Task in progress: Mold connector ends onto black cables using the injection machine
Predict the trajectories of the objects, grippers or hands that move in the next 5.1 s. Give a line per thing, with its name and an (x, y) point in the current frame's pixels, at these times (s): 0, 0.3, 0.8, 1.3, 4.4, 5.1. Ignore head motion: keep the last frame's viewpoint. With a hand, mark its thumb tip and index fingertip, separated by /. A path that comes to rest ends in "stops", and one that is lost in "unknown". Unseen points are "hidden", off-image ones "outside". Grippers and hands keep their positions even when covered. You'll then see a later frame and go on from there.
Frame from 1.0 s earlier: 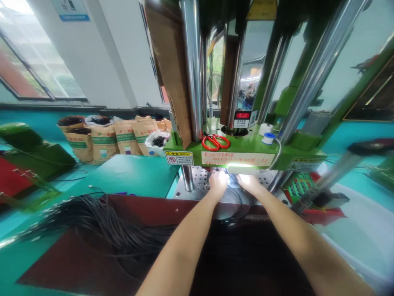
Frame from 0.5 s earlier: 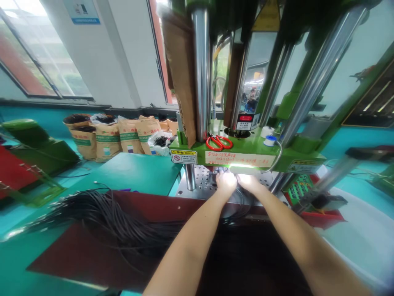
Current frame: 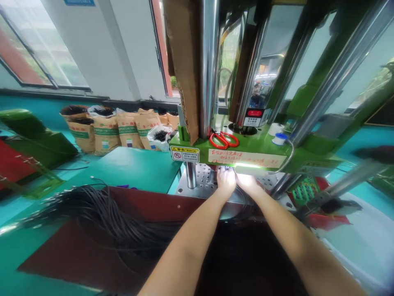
bunch of black cables with connectors: (243, 203) (245, 201) (244, 196) (243, 195) (249, 209) (249, 209)
left hand: (232, 173)/(232, 174) (233, 171)/(233, 169) (235, 176)/(233, 167) (227, 174)/(225, 167) (162, 282)/(161, 271) outside/(149, 291)
right hand: (234, 170)/(233, 173) (238, 170)/(235, 171) (233, 176)/(234, 175) (239, 174)/(238, 171) outside outside

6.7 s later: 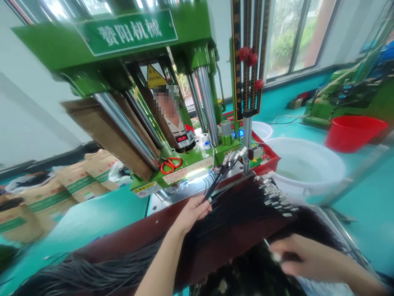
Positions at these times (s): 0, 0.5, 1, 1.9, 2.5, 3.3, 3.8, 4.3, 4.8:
bunch of black cables with connectors: (212, 187) (231, 196) (247, 187) (257, 184) (263, 184) (267, 183) (264, 183) stops
left hand: (210, 201)/(209, 210) (226, 212)/(223, 218) (244, 187)/(245, 192) (255, 179)/(256, 182) (262, 179)/(262, 185) (266, 186)/(268, 188) (266, 188)/(260, 186) (266, 184)/(260, 188) (267, 182)/(261, 187)

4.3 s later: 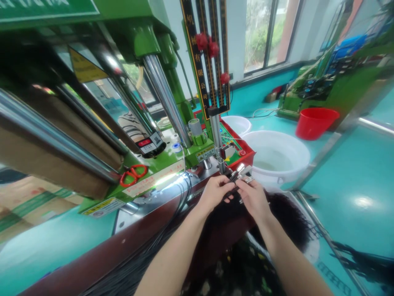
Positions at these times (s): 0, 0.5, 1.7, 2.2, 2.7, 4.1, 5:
metal connector fixture bar: hidden hidden (204, 187) (204, 187) hidden (217, 193) (215, 192)
bunch of black cables with connectors: (235, 183) (234, 184) (227, 238) (222, 242) (198, 211) (217, 220) (215, 223)
left hand: (236, 184)/(232, 188) (237, 183)/(232, 188) (235, 235)/(240, 240) (228, 216)/(235, 226) (198, 196)/(205, 203) (223, 214)/(220, 218) (223, 211)/(220, 218)
right hand: (237, 181)/(239, 179) (241, 177)/(245, 179) (220, 231)/(210, 233) (207, 227)/(192, 216) unknown

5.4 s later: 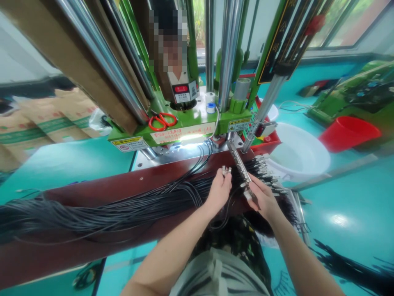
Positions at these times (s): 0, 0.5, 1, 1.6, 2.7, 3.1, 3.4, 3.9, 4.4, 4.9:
metal connector fixture bar: (240, 167) (236, 171) (238, 168) (235, 172) (233, 173) (232, 175) (233, 177) (230, 179) (240, 176) (213, 158)
bunch of black cables with connectors: (227, 191) (226, 196) (225, 196) (224, 197) (221, 197) (220, 199) (221, 200) (219, 201) (225, 197) (208, 179)
left hand: (233, 174)/(233, 178) (240, 179)/(232, 185) unknown
right hand: (249, 182)/(244, 172) (245, 184)/(240, 173) (248, 183)/(242, 173) (245, 185)/(238, 175) (244, 185)/(237, 177) (242, 186)/(236, 177) (243, 186)/(236, 178) (240, 189)/(234, 179) (253, 187)/(247, 177) (224, 159)/(222, 161)

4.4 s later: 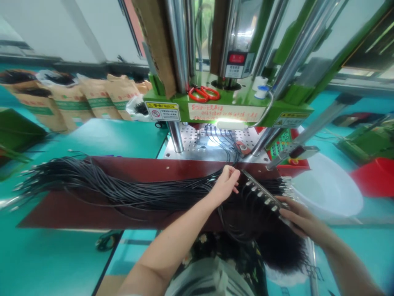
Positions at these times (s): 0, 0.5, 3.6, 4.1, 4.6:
metal connector fixture bar: (217, 132) (217, 132) hidden (219, 135) (214, 141)
metal connector fixture bar: (265, 193) (239, 167) hidden hidden (228, 169)
bunch of black cables with connectors: (229, 150) (229, 150) (233, 149) (237, 169) (223, 186)
bunch of black cables with connectors: (243, 210) (228, 188) hidden hidden (232, 189)
left hand: (239, 171)/(236, 175) (212, 164)/(211, 172) (233, 140)/(241, 144) (241, 158)/(242, 166) (230, 186)/(223, 199)
right hand: (279, 209)/(270, 196) (251, 171)/(247, 172) unknown

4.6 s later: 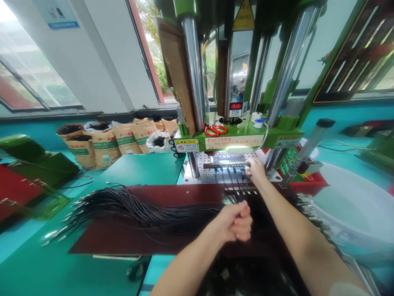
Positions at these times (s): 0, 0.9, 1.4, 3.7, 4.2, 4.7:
metal connector fixture bar: (225, 164) (240, 180) (240, 182) hidden hidden hidden
metal connector fixture bar: (241, 189) (241, 189) (246, 188) (230, 157) hidden hidden
bunch of black cables with connectors: (240, 204) hidden hidden (169, 173) stops
bunch of black cables with connectors: (247, 202) (247, 202) (254, 204) (235, 172) stops
right hand: (247, 159)/(250, 161) (260, 181)/(259, 178) (272, 189)/(261, 187) (242, 162)/(242, 164) (240, 159)/(239, 160) (237, 161)/(237, 162)

